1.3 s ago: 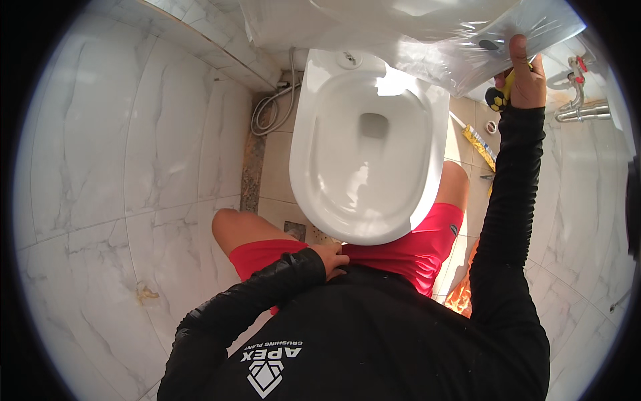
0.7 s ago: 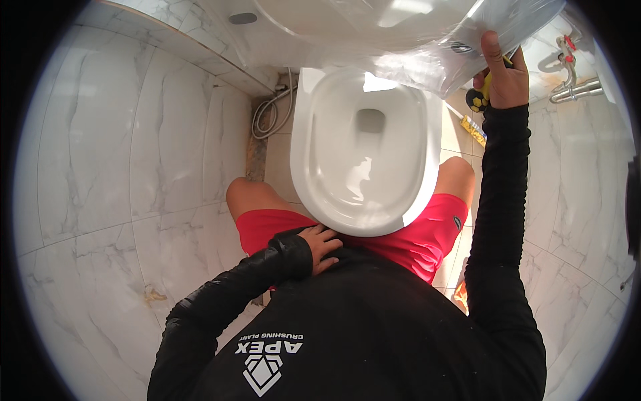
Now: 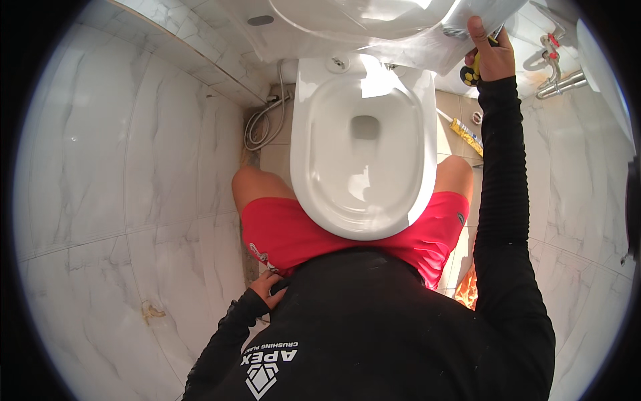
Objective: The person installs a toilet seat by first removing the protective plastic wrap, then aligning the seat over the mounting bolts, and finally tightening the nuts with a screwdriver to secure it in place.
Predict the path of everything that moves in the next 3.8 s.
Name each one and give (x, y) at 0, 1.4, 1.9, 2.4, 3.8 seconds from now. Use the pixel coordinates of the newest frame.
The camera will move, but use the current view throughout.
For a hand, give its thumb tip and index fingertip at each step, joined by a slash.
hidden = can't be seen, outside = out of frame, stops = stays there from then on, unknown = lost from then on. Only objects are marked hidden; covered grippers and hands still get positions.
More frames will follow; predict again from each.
white toilet seat in plastic wrap: (371, 18) (374, 15) (383, 16) (377, 19) outside
yellow and black screwdriver: (474, 68) (460, 68) (464, 66) (461, 66) (470, 57)
left hand: (285, 292)/(283, 278) (347, 71)/(331, 57) (395, 77)/(378, 64) (398, 72)/(383, 64) (389, 81)/(368, 63)
right hand: (472, 23)/(471, 25) (456, 27)/(457, 31) (461, 25)/(461, 29) (459, 27)/(459, 30) (466, 13)/(466, 16)

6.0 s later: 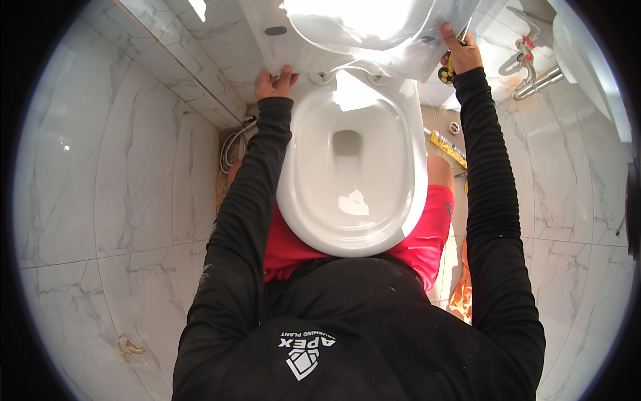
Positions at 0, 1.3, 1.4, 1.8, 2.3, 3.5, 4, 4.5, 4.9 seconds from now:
white toilet seat in plastic wrap: (359, 25) (368, 25) (368, 25) (369, 25) (366, 24) (375, 20) (366, 22) (354, 23) (355, 27)
yellow and black screwdriver: (450, 66) (449, 68) (450, 70) (450, 72) (449, 72) (463, 73) (455, 75) (448, 65) (448, 68)
left hand: (288, 66)/(280, 63) (329, 87)/(307, 73) (331, 87)/(306, 72) (332, 86)/(306, 71) (330, 86)/(307, 71) (386, 85)/(362, 73) (350, 83)/(334, 85) (284, 64)/(267, 52) (286, 66)/(268, 55)
right hand: (445, 27)/(442, 31) (448, 30)/(446, 34) (449, 30)/(447, 34) (447, 31)/(445, 35) (445, 32)/(443, 35) (465, 32)/(460, 37) (456, 32)/(451, 38) (442, 25)/(439, 28) (443, 27)/(442, 29)

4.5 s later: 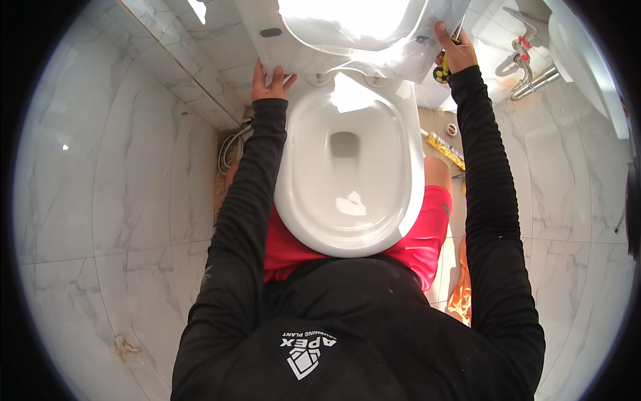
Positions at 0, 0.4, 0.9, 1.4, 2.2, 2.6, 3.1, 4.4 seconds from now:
white toilet seat in plastic wrap: (351, 26) (352, 30) (353, 32) (352, 33) (374, 34) (456, 52) (553, 212) (488, 251)
yellow and black screwdriver: (444, 66) (444, 69) (443, 69) (443, 71) (474, 91) (525, 169) (593, 300) hidden
left hand: (282, 66)/(265, 55) (284, 69)/(266, 57) (285, 69)/(267, 57) (284, 69)/(267, 57) (286, 78)/(269, 62) (313, 103)/(307, 76) (447, 211)/(453, 185) (428, 202)/(433, 194)
right hand: (438, 27)/(435, 30) (439, 29)/(438, 31) (436, 30)/(437, 34) (436, 29)/(435, 33) (461, 46)/(461, 47) (544, 135)/(544, 121) (577, 286)/(584, 281) (515, 263)/(527, 262)

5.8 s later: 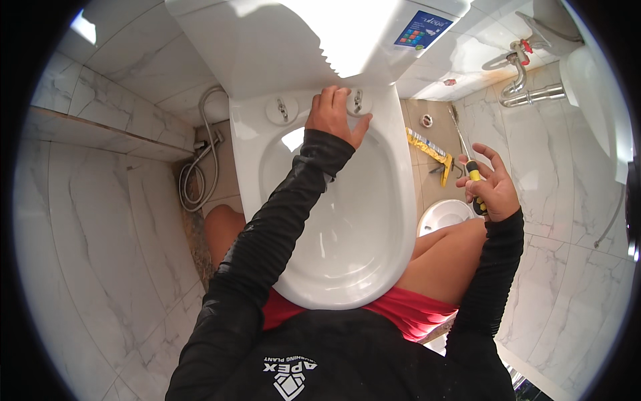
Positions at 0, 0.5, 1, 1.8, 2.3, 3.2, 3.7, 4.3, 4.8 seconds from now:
yellow and black screwdriver: (474, 174) (477, 178) (473, 134) (437, 83) (435, 79) (400, 56) (401, 52) (412, 54) (414, 54)
right hand: (474, 183)/(475, 149) (481, 189)/(481, 167) (484, 144)/(471, 121) (452, 86)/(435, 74) (446, 85)/(431, 71) (420, 25)/(410, 13) (437, 37)/(430, 14) (432, 44)/(415, 10) (431, 35)/(434, 10)

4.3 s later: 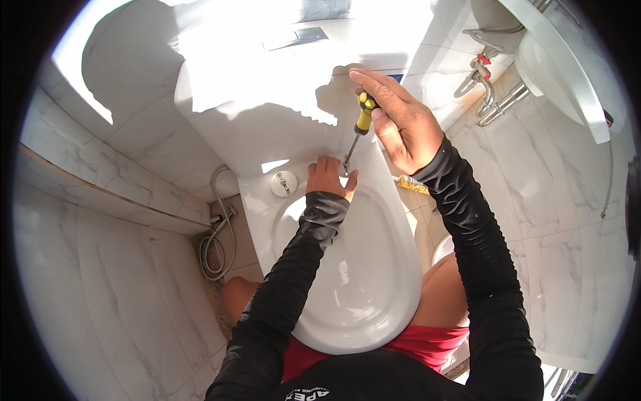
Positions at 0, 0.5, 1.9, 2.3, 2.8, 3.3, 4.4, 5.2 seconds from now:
right hand: (376, 106)/(358, 81) (376, 97)/(375, 72) (348, 124)/(346, 92) (357, 101)/(352, 100) (353, 107)/(350, 86) (349, 104)/(347, 91) (360, 99)/(346, 85) (358, 89)/(355, 76)

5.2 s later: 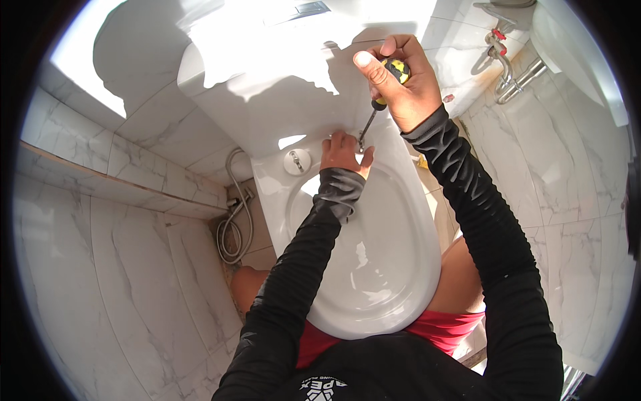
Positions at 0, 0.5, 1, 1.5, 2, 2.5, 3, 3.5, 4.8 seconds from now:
yellow and black screwdriver: (384, 94) (382, 94) (372, 94) (366, 97) (365, 90) (367, 93) (366, 96) (369, 90) (362, 95)
right hand: (366, 60)/(363, 47) (358, 65)/(369, 50) (374, 62)/(358, 54) (374, 78)/(349, 65) (357, 70)/(358, 63) (362, 73)/(362, 68) (377, 77)/(353, 72) (369, 71)/(353, 61) (352, 76)/(337, 64)

